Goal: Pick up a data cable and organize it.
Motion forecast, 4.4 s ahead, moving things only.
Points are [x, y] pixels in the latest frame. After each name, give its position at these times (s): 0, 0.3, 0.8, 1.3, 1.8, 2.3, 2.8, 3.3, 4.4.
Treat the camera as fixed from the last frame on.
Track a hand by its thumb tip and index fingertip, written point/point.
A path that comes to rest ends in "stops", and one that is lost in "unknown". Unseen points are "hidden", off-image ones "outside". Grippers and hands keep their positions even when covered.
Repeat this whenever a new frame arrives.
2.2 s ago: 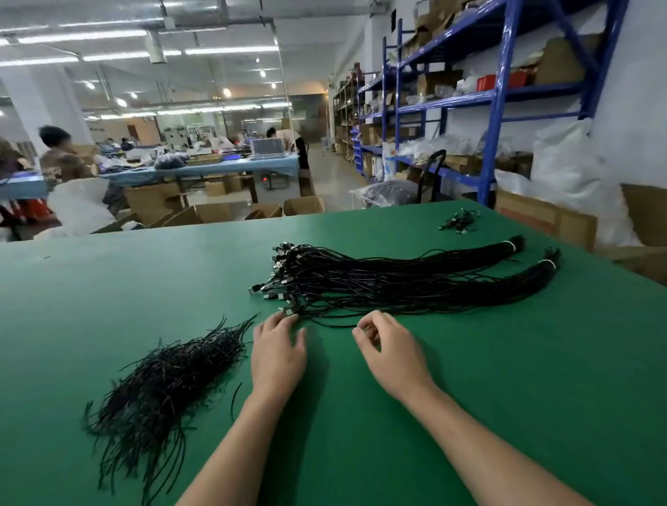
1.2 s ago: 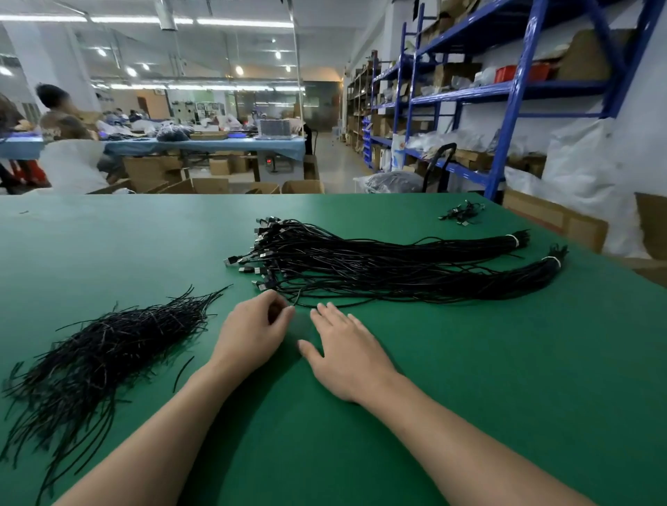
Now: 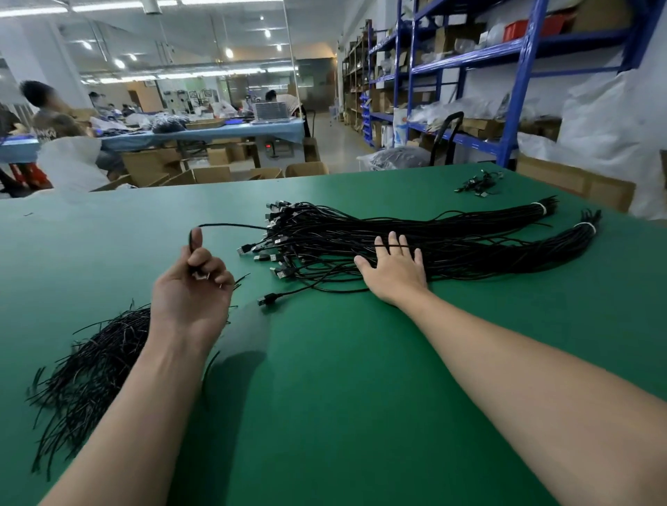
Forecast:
black USB data cable: [261, 227] [286, 193] [394, 345] [426, 449] [434, 441] [446, 330] [398, 416] [450, 412] [458, 406]
left hand: [195, 248]/[203, 232] [204, 215]/[218, 204] [395, 393]/[349, 383] [350, 372]/[351, 314] [388, 383]/[399, 368] [395, 406]/[414, 381] [376, 393]/[369, 386] [400, 416]/[425, 437] [407, 417]/[405, 448]
right hand: [359, 255]/[381, 236] [370, 258]/[369, 243] [383, 296]/[360, 301] [387, 336]/[363, 358] [417, 325]/[369, 336] [443, 235]/[399, 233] [374, 364]/[364, 450] [441, 340]/[391, 356] [451, 334]/[405, 354]

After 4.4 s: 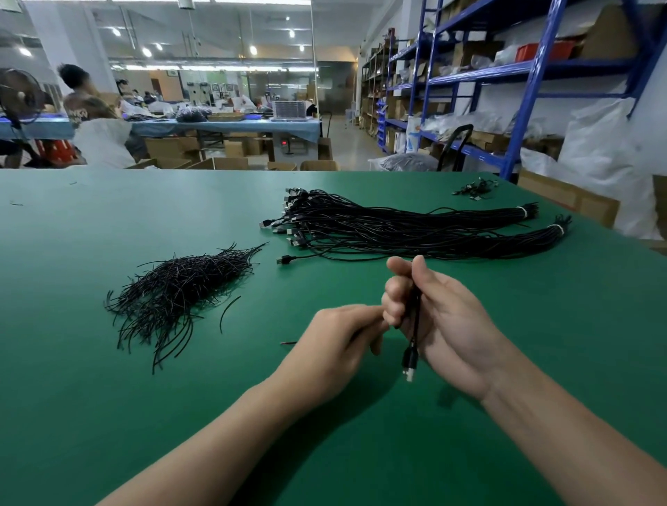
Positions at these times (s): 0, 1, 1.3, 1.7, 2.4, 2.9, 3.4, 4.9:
black USB data cable: [415, 313] [375, 329] [379, 325] [382, 333] [378, 324] [387, 336] [388, 289] [377, 327]
black twist tie: [223, 313] [223, 313] [223, 313] [223, 313] [223, 313] [223, 313] [223, 313] [242, 309]
left hand: [382, 322]/[378, 342] [373, 324]/[376, 319] [372, 318]/[368, 319] [369, 309]/[367, 313] [370, 317]/[364, 317] [379, 326]/[360, 350] [364, 290]/[393, 300] [215, 305]/[213, 296]
right hand: [411, 258]/[382, 269] [369, 335]/[373, 372] [374, 328]/[373, 350] [381, 314]/[376, 325] [372, 328]/[404, 339] [362, 349]/[393, 347] [380, 295]/[368, 298] [374, 306]/[369, 324]

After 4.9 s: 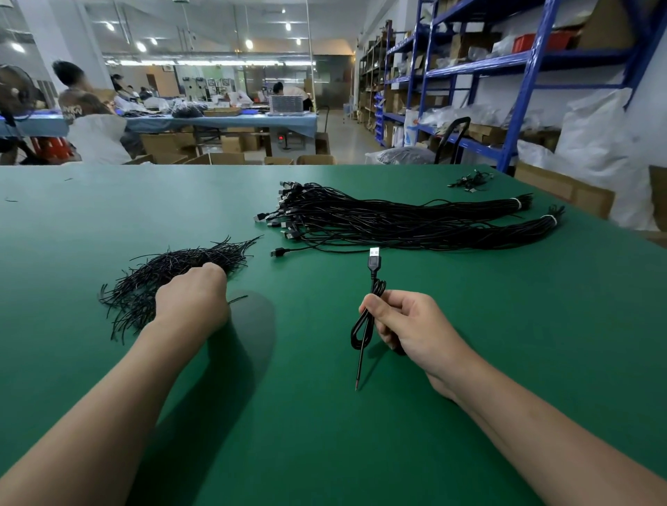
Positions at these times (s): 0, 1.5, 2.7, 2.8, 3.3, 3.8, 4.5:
black USB data cable: [367, 315] [372, 311] [370, 318] [370, 316] [361, 299] [359, 295] [359, 287]
black twist tie: [233, 299] [357, 309] hidden hidden [365, 287] [370, 293] [373, 290]
left hand: [208, 297]/[206, 288] [349, 312]/[357, 314] [351, 312]/[355, 301] [353, 310]/[355, 302] [357, 309]/[361, 306] [359, 308]/[363, 309] [364, 300]/[363, 307]
right hand: [363, 295]/[359, 313] [367, 292]/[361, 304] [357, 303]/[350, 313] [356, 303]/[349, 315] [363, 294]/[359, 328] [364, 296]/[364, 331] [362, 300]/[356, 324]

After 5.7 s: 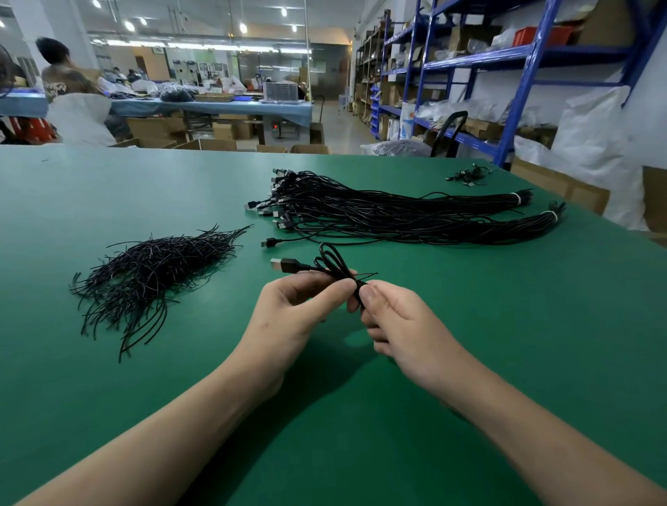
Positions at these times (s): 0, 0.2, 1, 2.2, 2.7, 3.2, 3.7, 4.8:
black USB data cable: [342, 273] [342, 273] [344, 295] [360, 306] [362, 293] [370, 292] [355, 301] [354, 305]
black twist tie: [365, 275] [365, 275] [351, 290] [366, 307] [372, 287] hidden hidden hidden
left hand: [352, 285]/[352, 299] [351, 284]/[353, 305] [349, 287]/[358, 294] [364, 312]/[368, 296] [345, 267]/[355, 270] [362, 302]/[363, 288] [356, 287]/[361, 306] [357, 291]/[365, 313]
right hand: [362, 286]/[351, 316] [357, 291]/[354, 322] [355, 297]/[353, 283] [365, 303]/[369, 321] [373, 283]/[374, 300] [365, 305]/[367, 316] [365, 294]/[371, 305] [367, 295]/[370, 305]

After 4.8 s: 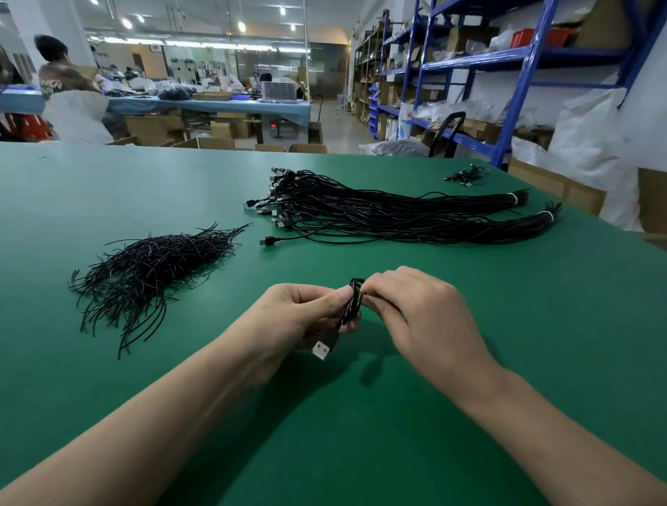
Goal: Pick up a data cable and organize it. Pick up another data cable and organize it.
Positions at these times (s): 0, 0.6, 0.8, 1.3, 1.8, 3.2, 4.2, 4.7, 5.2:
black USB data cable: [352, 303] [366, 304] [371, 302] [362, 295] [348, 312] [399, 285] [531, 314] stops
black twist tie: hidden [366, 306] [366, 305] hidden hidden [402, 279] [543, 310] stops
black USB data cable: [303, 237] [303, 237] [303, 237] [303, 237] [303, 237] [303, 237] [319, 198] [322, 205] [259, 160]
left hand: [356, 288]/[363, 311] [365, 310]/[359, 306] [363, 305]/[359, 297] [349, 272]/[350, 301] [351, 314]/[357, 315] [372, 293]/[378, 287] [308, 200]/[315, 211] [265, 208]/[280, 222] [199, 160]/[213, 175]
right hand: [365, 293]/[369, 303] [366, 307]/[369, 317] [369, 317]/[371, 319] [371, 294]/[371, 305] [356, 312]/[367, 319] [395, 277]/[395, 294] [320, 260]/[336, 228] [345, 229]/[364, 212] [346, 226]/[362, 204]

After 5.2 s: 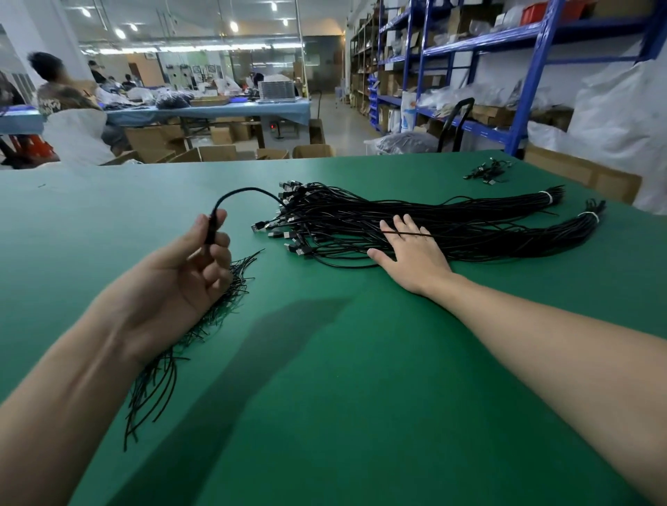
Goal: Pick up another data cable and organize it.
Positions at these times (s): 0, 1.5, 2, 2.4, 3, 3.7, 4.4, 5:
black USB data cable: [273, 196] [371, 459] [382, 370] [427, 394] [392, 392] [451, 466] [463, 447] [445, 394]
left hand: [203, 207]/[221, 219] [359, 398]/[381, 374] [317, 335]/[334, 312] [376, 388]/[393, 362] [378, 379]/[372, 375] [381, 382]/[426, 394] [399, 397]/[421, 424] [418, 418]/[400, 415]
right hand: [370, 248]/[385, 220] [330, 400]/[311, 451] [388, 359]/[398, 435] [402, 283]/[369, 299] [381, 348]/[385, 404] [432, 334]/[419, 377] [451, 333]/[417, 365] [417, 338]/[389, 360]

